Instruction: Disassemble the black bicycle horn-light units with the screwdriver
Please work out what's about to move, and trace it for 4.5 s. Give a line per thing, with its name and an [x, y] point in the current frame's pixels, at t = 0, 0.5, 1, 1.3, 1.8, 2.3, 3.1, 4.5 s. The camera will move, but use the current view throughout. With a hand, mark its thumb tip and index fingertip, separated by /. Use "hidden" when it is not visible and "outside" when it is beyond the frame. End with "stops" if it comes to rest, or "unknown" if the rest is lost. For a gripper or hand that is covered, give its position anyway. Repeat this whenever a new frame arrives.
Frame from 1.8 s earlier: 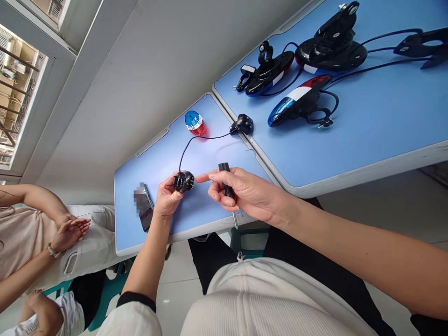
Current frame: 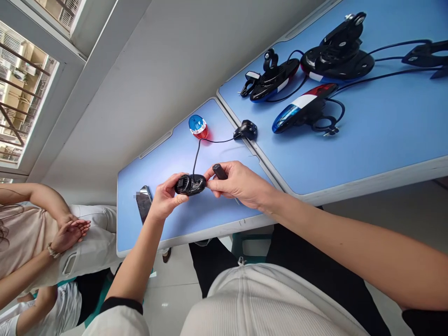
black-handled screwdriver: [222, 175] [221, 181] [220, 187] [215, 182] [214, 180] [214, 179] [216, 178] [205, 182]
black horn-light base with wired button: [190, 185] [191, 190] [195, 194] [192, 192] [192, 187] [190, 184] [188, 182] [185, 187]
left hand: [189, 197]/[189, 177] [189, 203]/[192, 182] [195, 208]/[199, 187] [192, 205]/[199, 188] [195, 199]/[197, 181] [196, 193]/[191, 177] [186, 152]/[191, 155] [172, 190]/[178, 194]
right hand: [208, 186]/[204, 184] [201, 194]/[203, 189] [204, 194]/[210, 190] [197, 188]/[203, 186] [197, 182]/[205, 180] [195, 175]/[203, 177] [195, 174]/[205, 175] [188, 183]/[202, 175]

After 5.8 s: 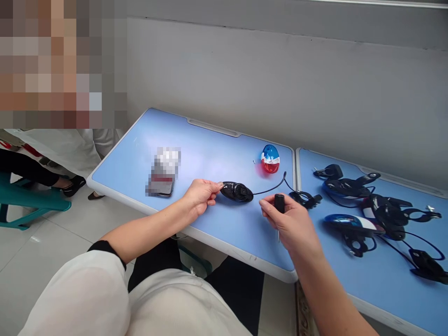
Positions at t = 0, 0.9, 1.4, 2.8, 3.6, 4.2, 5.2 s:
black-handled screwdriver: [279, 209] [256, 153] [279, 140] [273, 186] [256, 197] [249, 192] [306, 151]
black horn-light base with wired button: [237, 192] [238, 193] [241, 195] [244, 180] [246, 184] [243, 189] [241, 182]
small blue-black battery: hidden hidden hidden [243, 178] [245, 183] hidden [287, 148]
left hand: [224, 185]/[218, 189] [222, 185]/[219, 188] [238, 211]/[242, 182] [250, 165]/[249, 181] [253, 173]/[250, 183] [248, 180]/[244, 186] [242, 168]/[242, 179]
right hand: [256, 198]/[263, 202] [261, 161]/[257, 159] [274, 146]/[273, 148] [261, 183]/[258, 186] [250, 192]/[242, 190] [245, 195]/[245, 194] [291, 156]/[294, 150]

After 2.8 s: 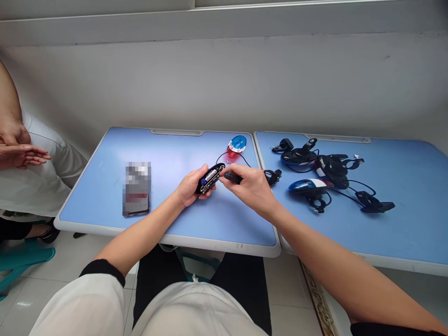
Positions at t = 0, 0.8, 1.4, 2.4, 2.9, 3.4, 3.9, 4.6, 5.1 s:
black-handled screwdriver: [233, 177] [223, 192] [217, 188] [251, 139] [228, 148] [235, 150] [232, 182] [235, 188] [233, 188]
small blue-black battery: [209, 176] [211, 181] hidden [236, 141] [219, 153] [222, 158] stops
left hand: [210, 163]/[215, 178] [214, 170]/[215, 180] [214, 177]/[213, 184] [207, 168]/[211, 177] [205, 167]/[212, 178] [203, 164]/[214, 178] [204, 165]/[217, 177] [208, 165]/[218, 173] [208, 167]/[213, 169]
right hand: [223, 178]/[222, 181] [217, 188]/[210, 188] [215, 192]/[215, 191] [241, 147]/[242, 141] [225, 153]/[222, 149] [231, 154]/[228, 152] [223, 185]/[223, 178] [222, 176]/[224, 173] [221, 175]/[224, 173]

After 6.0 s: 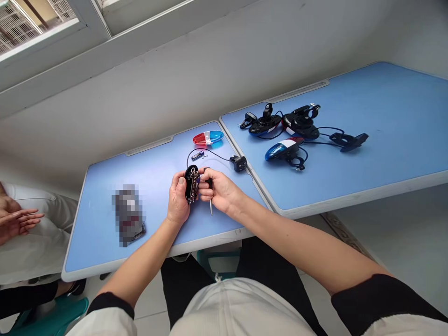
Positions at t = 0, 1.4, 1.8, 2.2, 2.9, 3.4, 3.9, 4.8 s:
black-handled screwdriver: [209, 187] [210, 188] [210, 187] [210, 187] [215, 189] [228, 158] [209, 161] [232, 163]
black horn-light base with wired button: [192, 184] [190, 183] [192, 183] [193, 185] [192, 184] [193, 181] [179, 181] [168, 156]
small blue-black battery: [196, 186] [194, 185] [196, 185] [196, 187] [202, 185] [209, 164] [204, 173] [197, 184]
left hand: [182, 177]/[187, 175] [180, 174]/[187, 174] [183, 178]/[188, 175] [183, 179]/[190, 176] [184, 177]/[188, 176] [187, 173]/[189, 175] [175, 169]/[179, 176] [168, 149]/[166, 150]
right hand: [201, 182]/[201, 174] [194, 176]/[197, 175] [196, 177]/[203, 178] [199, 179]/[209, 179] [207, 187]/[208, 177] [208, 166]/[211, 162] [214, 164]/[207, 160] [234, 171]/[229, 164]

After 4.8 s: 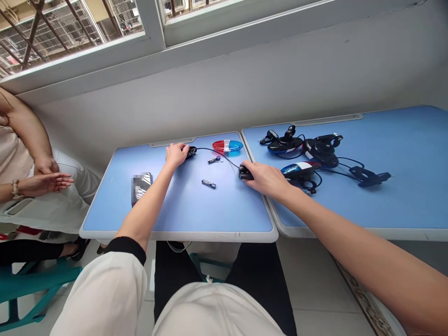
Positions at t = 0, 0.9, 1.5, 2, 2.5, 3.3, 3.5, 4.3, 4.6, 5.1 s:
black-handled screwdriver: [246, 172] [216, 147] [197, 149] [206, 141] [267, 190] [362, 206] [342, 196] [233, 167] [230, 169] [225, 169]
black horn-light base with wired button: [188, 153] [175, 149] stops
assembled black horn-light with clamp: [300, 173] [300, 173] [300, 173] [300, 173] [300, 173] [279, 171] [231, 187] [202, 188] stops
small blue-black battery: [214, 160] [218, 165] [220, 169] stops
small blue-black battery: [209, 184] [217, 168] [213, 170] stops
left hand: [190, 147]/[188, 147] [221, 169]/[214, 166] [219, 174]/[218, 167] [218, 174]/[217, 163] [222, 165]/[220, 158] [281, 175]/[275, 162] [237, 198]/[232, 177] [204, 198]/[203, 182] [204, 199]/[205, 182] [208, 200]/[206, 182]
right hand: [246, 179]/[243, 172] [217, 154]/[214, 146] [203, 154]/[195, 149] [211, 143]/[199, 136] [267, 190]/[255, 190] [342, 204]/[333, 206] [315, 187]/[306, 190] [220, 165]/[232, 173] [217, 169]/[227, 176] [213, 172]/[221, 174]

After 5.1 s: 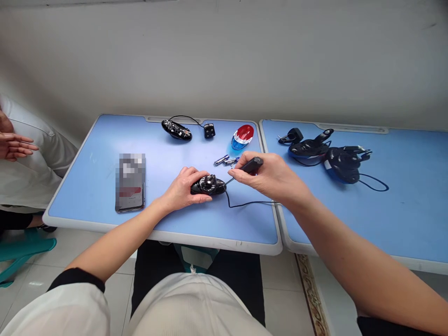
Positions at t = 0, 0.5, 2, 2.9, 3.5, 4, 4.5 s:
right hand: [229, 171]/[239, 175] [229, 168]/[238, 166] [237, 175]/[243, 172] [247, 181]/[247, 174] [236, 174]/[244, 174] [237, 178]/[244, 175] [237, 173]/[241, 170]

